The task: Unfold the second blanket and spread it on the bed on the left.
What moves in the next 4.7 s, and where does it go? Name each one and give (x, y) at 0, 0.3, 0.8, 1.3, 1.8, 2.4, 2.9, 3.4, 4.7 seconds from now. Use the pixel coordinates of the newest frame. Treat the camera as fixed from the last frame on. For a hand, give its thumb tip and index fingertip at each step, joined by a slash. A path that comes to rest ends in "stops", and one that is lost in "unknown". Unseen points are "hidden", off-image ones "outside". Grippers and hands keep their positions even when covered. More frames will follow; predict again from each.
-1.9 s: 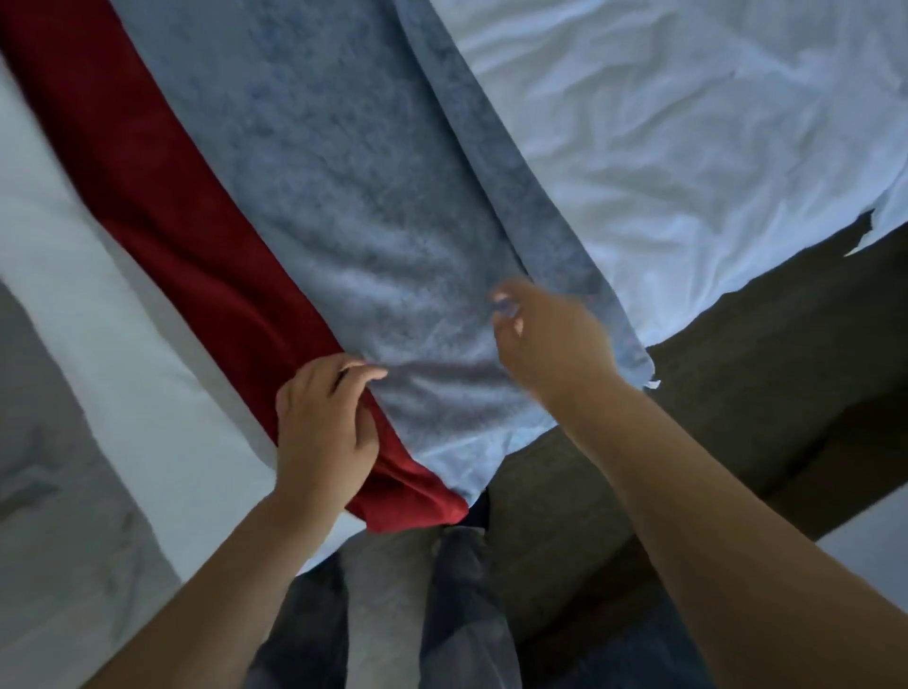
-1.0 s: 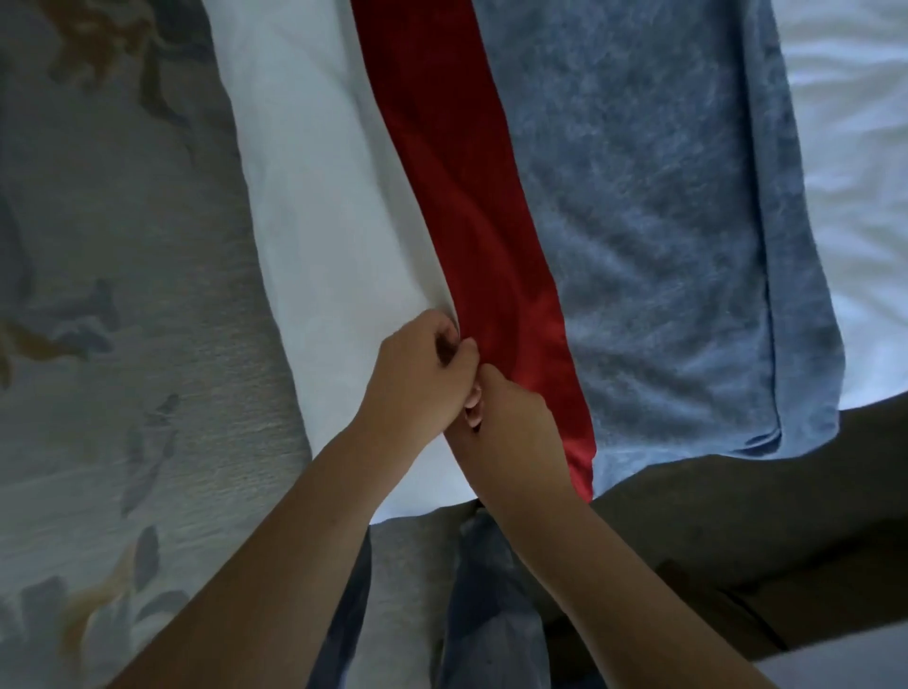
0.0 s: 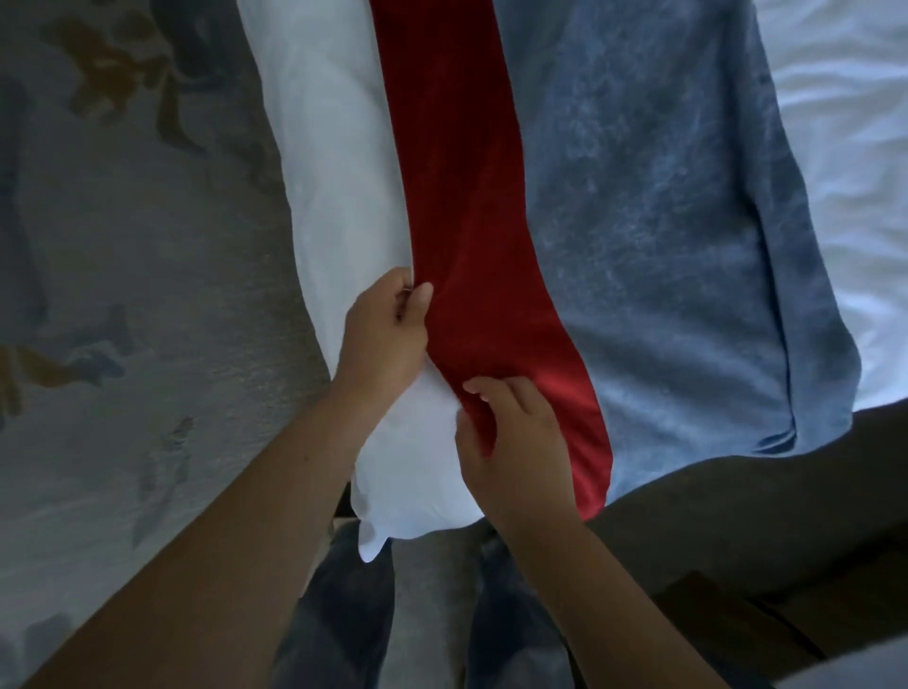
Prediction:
grey-blue blanket with red stripe: (617, 227) (616, 234) (599, 231) (675, 233) (619, 259) (619, 266) (636, 279) (609, 295) (618, 309)
left hand: (423, 283)/(422, 311) (479, 343)/(502, 257) (619, 486)/(663, 446) (663, 455)/(673, 459) (613, 479)/(614, 483) (611, 470)/(617, 468) (614, 484)/(605, 484) (529, 498)/(497, 488) (505, 516)/(498, 517)
right hand: (467, 414)/(469, 384) (477, 441)/(475, 431) (807, 353)/(871, 311) (860, 349)/(861, 328) outside (780, 443)/(774, 437) (788, 417)/(794, 416) (788, 404)/(791, 408) (841, 394)/(834, 392)

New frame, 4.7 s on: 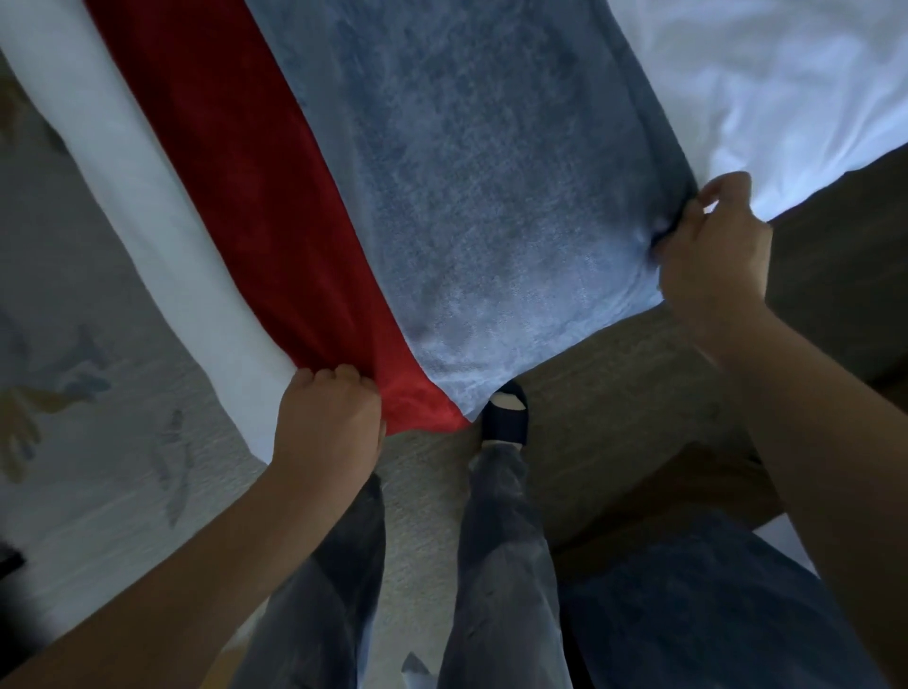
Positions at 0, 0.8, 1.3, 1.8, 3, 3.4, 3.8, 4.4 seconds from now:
grey-blue blanket with red stripe: (411, 178) (389, 53) hidden hidden outside outside outside outside
left hand: (367, 423)/(351, 425) (445, 276)/(396, 186) unknown
right hand: (700, 203)/(700, 204) (472, 224)/(494, 154) unknown

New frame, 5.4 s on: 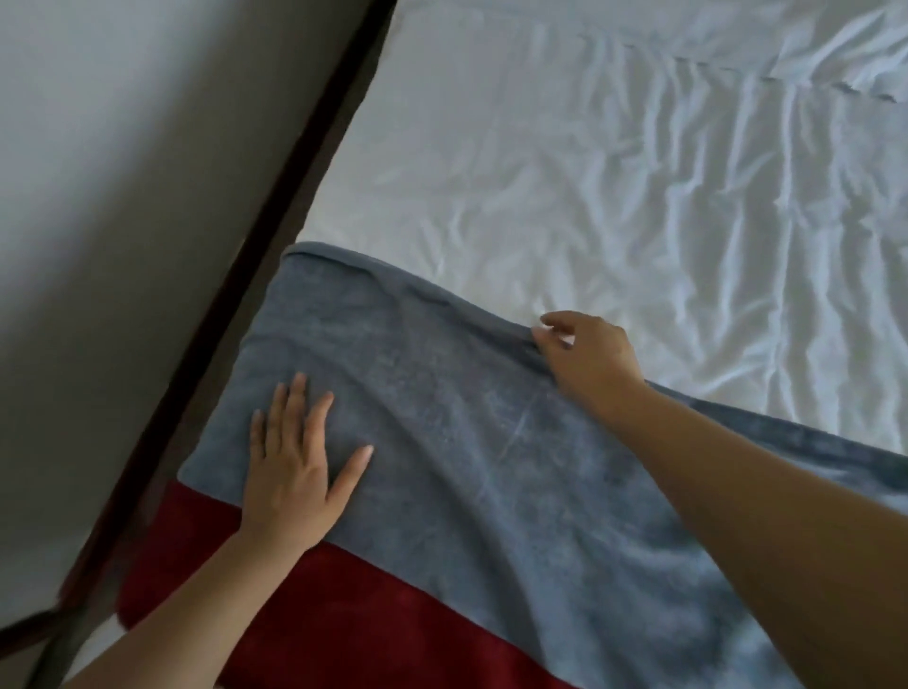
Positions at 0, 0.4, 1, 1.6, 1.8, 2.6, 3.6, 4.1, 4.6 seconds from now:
grey-blue blanket with red stripe: (582, 554) (529, 537) (615, 544) (720, 613) (766, 639) (758, 627) (733, 609) (721, 594) (723, 583)
left hand: (366, 451)/(324, 393) (337, 447)/(324, 454) (465, 429)/(463, 372) (742, 525)/(716, 442) (790, 585)/(769, 499) (572, 479)/(550, 418) (683, 449)/(666, 404) (721, 407)/(705, 397) (705, 363)/(715, 368)
right hand: (541, 323)/(542, 318) (468, 300)/(478, 307) (493, 401)/(515, 349) (852, 566)/(886, 515) (883, 608)/outside outside (833, 522)/(843, 476) (821, 429)/(820, 434) (853, 421)/(824, 415)

